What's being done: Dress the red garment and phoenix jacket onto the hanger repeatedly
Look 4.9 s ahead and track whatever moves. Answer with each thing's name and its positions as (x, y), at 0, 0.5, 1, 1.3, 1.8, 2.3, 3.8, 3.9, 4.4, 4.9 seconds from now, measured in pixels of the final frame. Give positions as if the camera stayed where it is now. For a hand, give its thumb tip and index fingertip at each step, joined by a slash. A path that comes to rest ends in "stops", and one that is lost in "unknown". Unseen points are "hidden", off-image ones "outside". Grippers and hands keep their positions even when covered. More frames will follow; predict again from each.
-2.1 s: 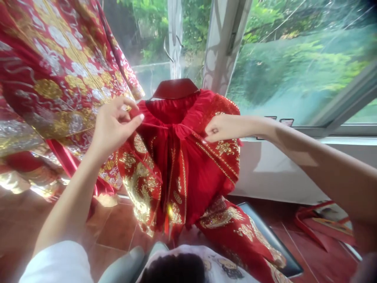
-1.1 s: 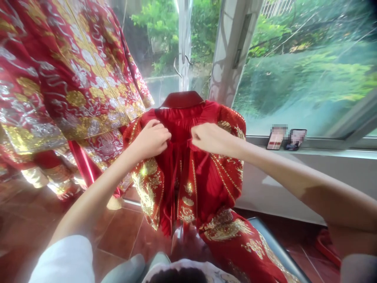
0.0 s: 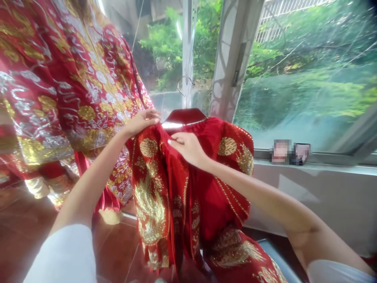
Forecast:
left hand: (159, 122)/(156, 126) (158, 117)/(142, 128) (157, 119)/(156, 123) (183, 152)/(180, 150) (159, 124)/(160, 127) (152, 120)/(143, 131) (202, 157)/(192, 162) (198, 157)/(189, 161) (196, 154)/(189, 159) (197, 131)/(197, 126)
right hand: (168, 143)/(170, 149) (166, 128)/(164, 136) (183, 148)/(180, 145) (186, 158)/(192, 159) (189, 165)/(194, 169) (167, 129)/(161, 136) (206, 126)/(199, 126) (200, 140)/(196, 142) (204, 127)/(213, 129) (210, 118)/(217, 124)

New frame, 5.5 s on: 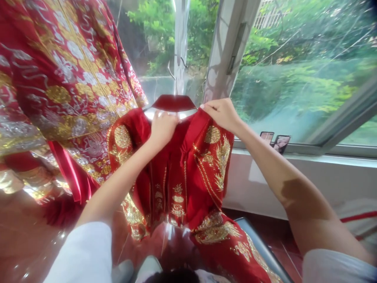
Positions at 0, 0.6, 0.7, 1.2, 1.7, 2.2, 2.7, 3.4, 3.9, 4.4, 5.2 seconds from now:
red pleated drawstring skirt with gold embroidery: (174, 169) (176, 169) (177, 170) (181, 172) (180, 171) (179, 173) (177, 173) (177, 169) stops
left hand: (178, 118)/(178, 124) (172, 167)/(174, 169) (173, 166)/(175, 166) (174, 163)/(174, 163) (172, 160)/(167, 169) (158, 133)/(134, 145) (165, 134)/(169, 142) (142, 123)/(128, 134) (144, 125)/(146, 127) (175, 121)/(175, 122) (159, 127)/(159, 129)
right hand: (203, 106)/(213, 117) (180, 150)/(179, 151) (182, 151)/(180, 152) (186, 157)/(186, 161) (184, 158)/(184, 161) (217, 127)/(238, 136) (196, 132)/(186, 132) (195, 120)/(194, 123) (188, 137)/(188, 142) (178, 122)/(168, 118) (188, 122)/(191, 127)

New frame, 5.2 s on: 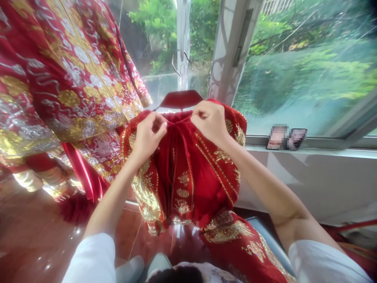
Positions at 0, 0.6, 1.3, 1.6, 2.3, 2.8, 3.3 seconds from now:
left hand: (164, 125)/(164, 127) (166, 128)/(168, 132) (170, 136)/(164, 133) (157, 124)/(156, 120) (143, 109)/(137, 119) (138, 130)/(132, 124) (155, 120)/(161, 114)
right hand: (193, 118)/(197, 123) (188, 114)/(193, 118) (188, 119)/(196, 118) (208, 106)/(207, 99) (210, 95)/(217, 112) (231, 115)/(225, 115) (207, 107)/(198, 97)

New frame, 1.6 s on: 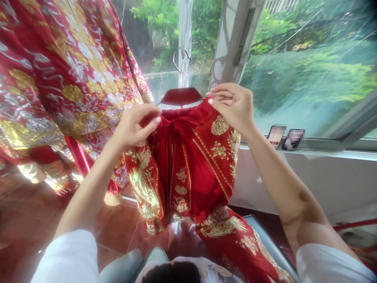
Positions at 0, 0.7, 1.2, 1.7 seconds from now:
left hand: (157, 119)/(156, 115) (143, 105)/(137, 115) (139, 125)/(133, 119) (155, 116)/(161, 110)
right hand: (206, 103)/(206, 97) (208, 92)/(215, 109) (229, 113)/(223, 113) (205, 104)/(197, 94)

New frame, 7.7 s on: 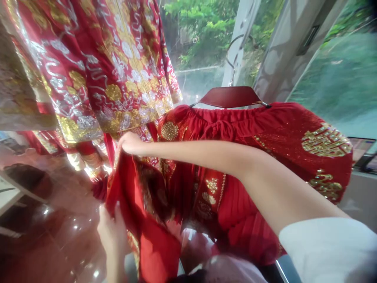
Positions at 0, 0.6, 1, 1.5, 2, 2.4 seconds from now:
red jacket with gold phoenix embroidery: (144, 220) (160, 155) (163, 160) (166, 132) (163, 139) (165, 148)
left hand: (117, 200)/(113, 198) (151, 130)/(150, 126) (167, 144)/(158, 134) (170, 122)/(169, 118) (164, 130)/(159, 126) (182, 148)/(186, 139)
right hand: (126, 144)/(119, 148) (176, 89)/(183, 101) (181, 110)/(178, 112) (189, 90)/(193, 92) (205, 85)/(197, 89) (205, 92)/(192, 94)

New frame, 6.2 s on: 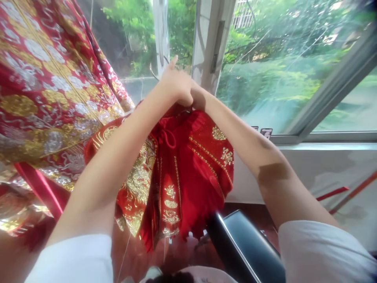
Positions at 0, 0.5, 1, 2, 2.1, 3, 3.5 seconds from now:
red pleated drawstring skirt with gold embroidery: (186, 173) (186, 173) (186, 173) (186, 173) (186, 173) (186, 173) (196, 177)
red jacket with gold phoenix embroidery: hidden (124, 164) (130, 168) (128, 171) (130, 169) (138, 160) (135, 159)
dark red wooden hanger: hidden (177, 106) (178, 107) (179, 110) (178, 110) (168, 107) (168, 107)

